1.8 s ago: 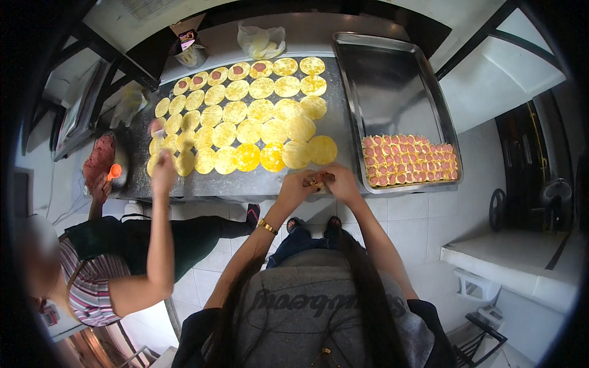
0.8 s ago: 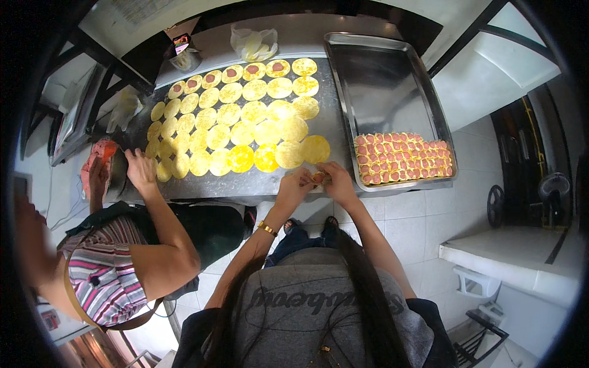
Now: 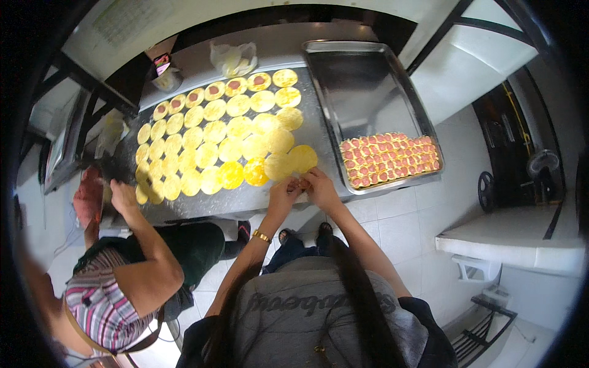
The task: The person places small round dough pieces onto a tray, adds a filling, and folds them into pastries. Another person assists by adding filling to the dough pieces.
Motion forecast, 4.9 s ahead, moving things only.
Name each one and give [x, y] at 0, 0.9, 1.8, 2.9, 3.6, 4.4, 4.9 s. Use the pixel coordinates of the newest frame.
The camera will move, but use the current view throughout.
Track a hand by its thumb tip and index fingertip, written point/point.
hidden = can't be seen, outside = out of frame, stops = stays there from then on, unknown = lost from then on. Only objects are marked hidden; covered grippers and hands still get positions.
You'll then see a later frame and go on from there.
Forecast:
yellow dough wrapper with meat filling: [299, 185] [395, 133] hidden hidden hidden hidden hidden
yellow dough wrapper with meat filling: [161, 110] [161, 110] [161, 110] [189, 100] [294, 179] [306, 172] [305, 176]
left hand: [300, 188]/[297, 182] [301, 207]/[298, 199] [212, 138]/[211, 140] [181, 108]/[188, 101] [284, 188]/[285, 178] [297, 180]/[296, 175] [300, 187]/[294, 180]
right hand: [308, 185]/[302, 177] [397, 135]/[392, 132] [413, 128]/[406, 119] [315, 120]/[310, 115] [306, 174]/[302, 172] [315, 172]/[311, 165] [318, 179]/[315, 168]

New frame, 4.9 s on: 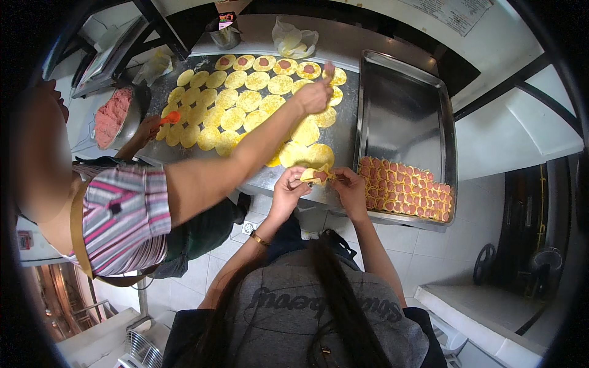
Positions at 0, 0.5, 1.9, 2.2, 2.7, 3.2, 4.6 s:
yellow dough wrapper with meat filling: [317, 176] [317, 183] [318, 187] [320, 185] [319, 188] [322, 186] [427, 175]
left hand: [308, 184]/[305, 176] [313, 189]/[310, 183] [321, 192]/[316, 184] [321, 190]/[314, 184] [320, 193]/[319, 184] [317, 191]/[317, 183] [319, 220]/[320, 213]
right hand: [329, 184]/[330, 172] [329, 186]/[324, 174] [328, 192]/[323, 177] [328, 190]/[325, 176] [327, 193]/[325, 181] [326, 192]/[324, 180] [430, 177]/[422, 170]

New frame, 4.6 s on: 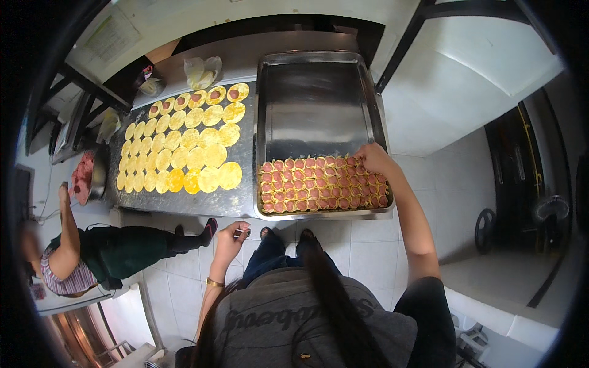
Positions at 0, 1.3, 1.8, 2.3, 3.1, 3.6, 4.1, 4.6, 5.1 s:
yellow dough wrapper with meat filling: [237, 93] [252, 93] [216, 122] [220, 199] [211, 189] [221, 200] stops
left hand: [246, 233]/[246, 226] [184, 215]/[184, 209] [196, 149]/[210, 143] [211, 204]/[217, 197] [213, 197]/[207, 193] [229, 206]/[224, 202] [236, 206]/[229, 200] [234, 205]/[226, 202] [229, 204]/[224, 200]
right hand: [364, 162]/[355, 157] [264, 87]/[267, 88] [231, 123]/[226, 119] [237, 194]/[236, 191] [227, 195]/[225, 186] [234, 198]/[228, 194] stops

